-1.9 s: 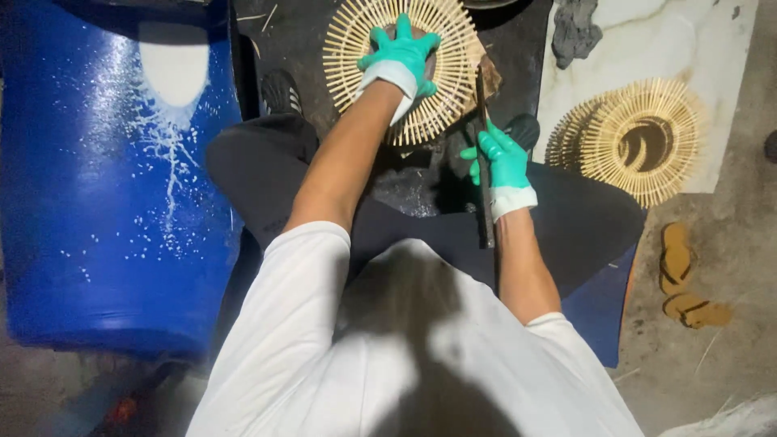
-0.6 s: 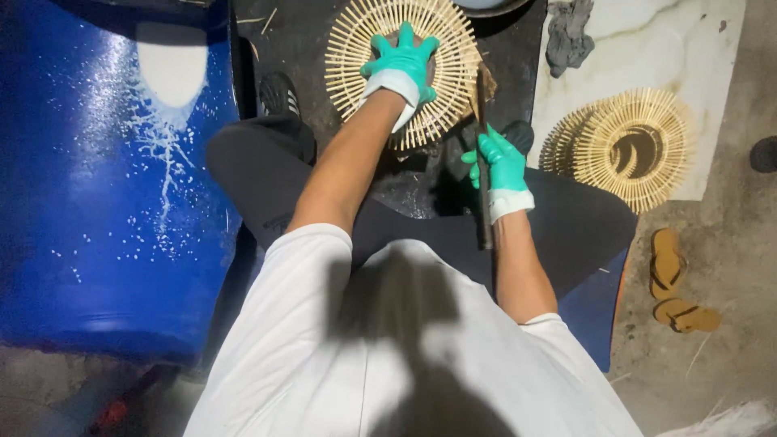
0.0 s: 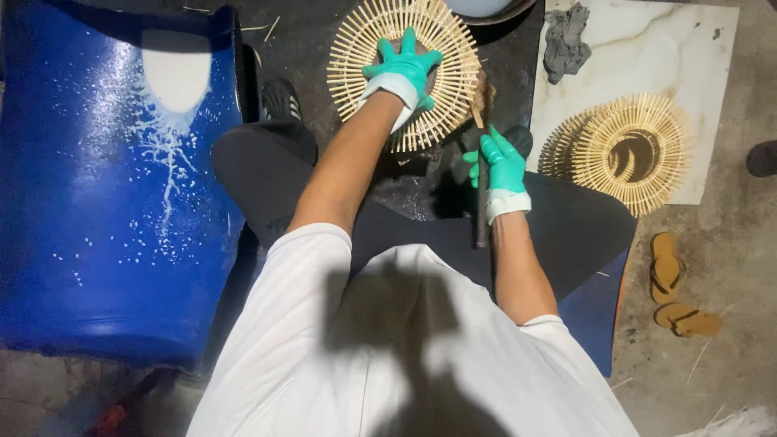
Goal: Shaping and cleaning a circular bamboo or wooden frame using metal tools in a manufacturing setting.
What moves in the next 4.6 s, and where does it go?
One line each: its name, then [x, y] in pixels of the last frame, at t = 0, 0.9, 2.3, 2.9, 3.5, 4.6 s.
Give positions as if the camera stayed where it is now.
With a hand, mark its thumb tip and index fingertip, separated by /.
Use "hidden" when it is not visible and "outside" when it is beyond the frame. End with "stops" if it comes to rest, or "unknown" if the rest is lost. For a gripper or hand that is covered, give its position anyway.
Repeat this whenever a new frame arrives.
left hand: [430, 107]/[442, 59] [434, 104]/[440, 48] stops

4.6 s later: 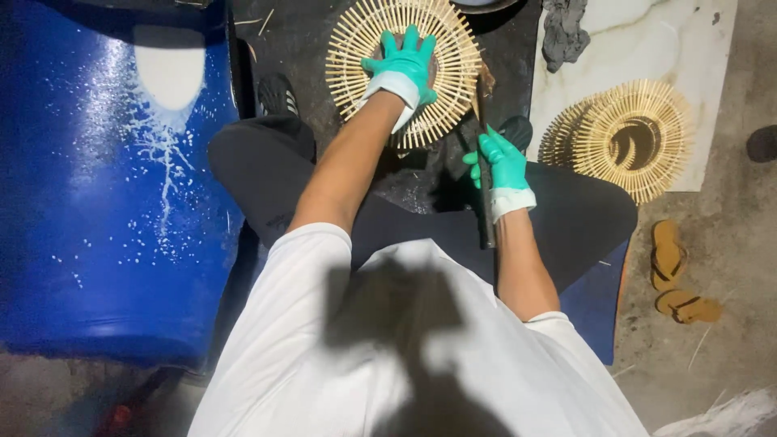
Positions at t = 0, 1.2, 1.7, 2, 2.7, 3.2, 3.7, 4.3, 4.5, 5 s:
left hand: [433, 104]/[435, 39] [432, 105]/[437, 46] [433, 104]/[440, 49] [425, 109]/[440, 55] [425, 107]/[435, 47] [429, 106]/[438, 52] [432, 106]/[435, 48] [429, 108]/[433, 43] stops

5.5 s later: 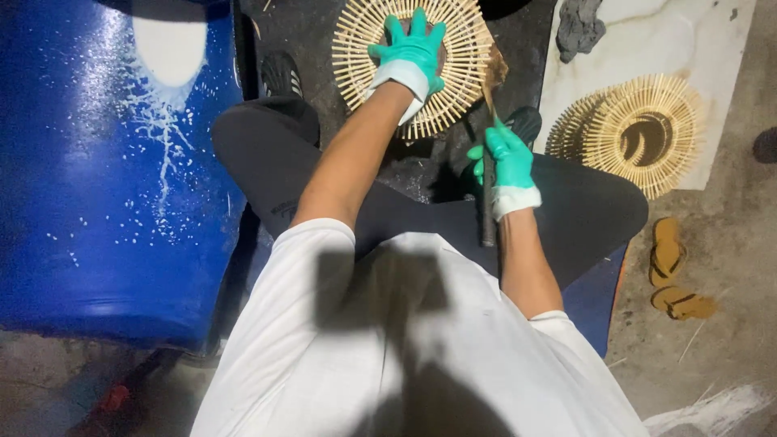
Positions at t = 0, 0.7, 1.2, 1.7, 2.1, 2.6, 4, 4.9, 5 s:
left hand: [438, 91]/[442, 26] [432, 100]/[449, 40] [437, 98]/[441, 28] [440, 93]/[446, 35] [437, 93]/[446, 37] [432, 100]/[445, 39] [437, 93]/[439, 25] stops

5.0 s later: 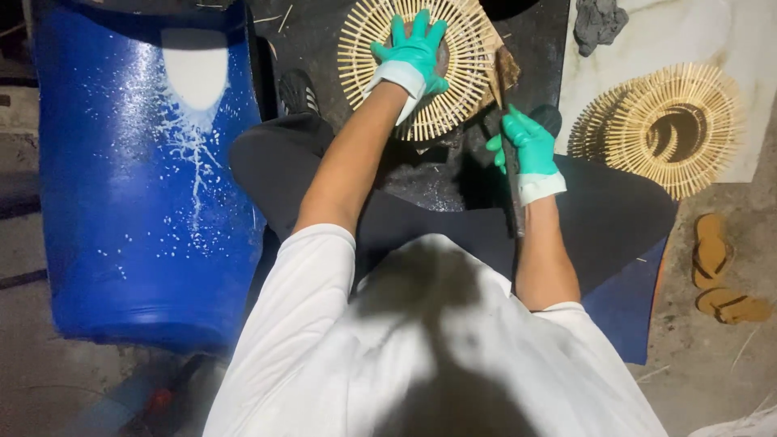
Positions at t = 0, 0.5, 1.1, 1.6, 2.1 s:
round bamboo spoked frame: [414, 63] [412, 61] [420, 50] [432, 41] [425, 32]
left hand: [442, 95]/[445, 22] [444, 87]/[442, 21] [427, 93]/[397, 35] [429, 84]/[406, 46] [397, 75]/[368, 51]
right hand: [508, 119]/[506, 105] [506, 118]/[505, 105] [513, 114]/[511, 100] [507, 108]/[504, 95] [515, 94]/[512, 89]

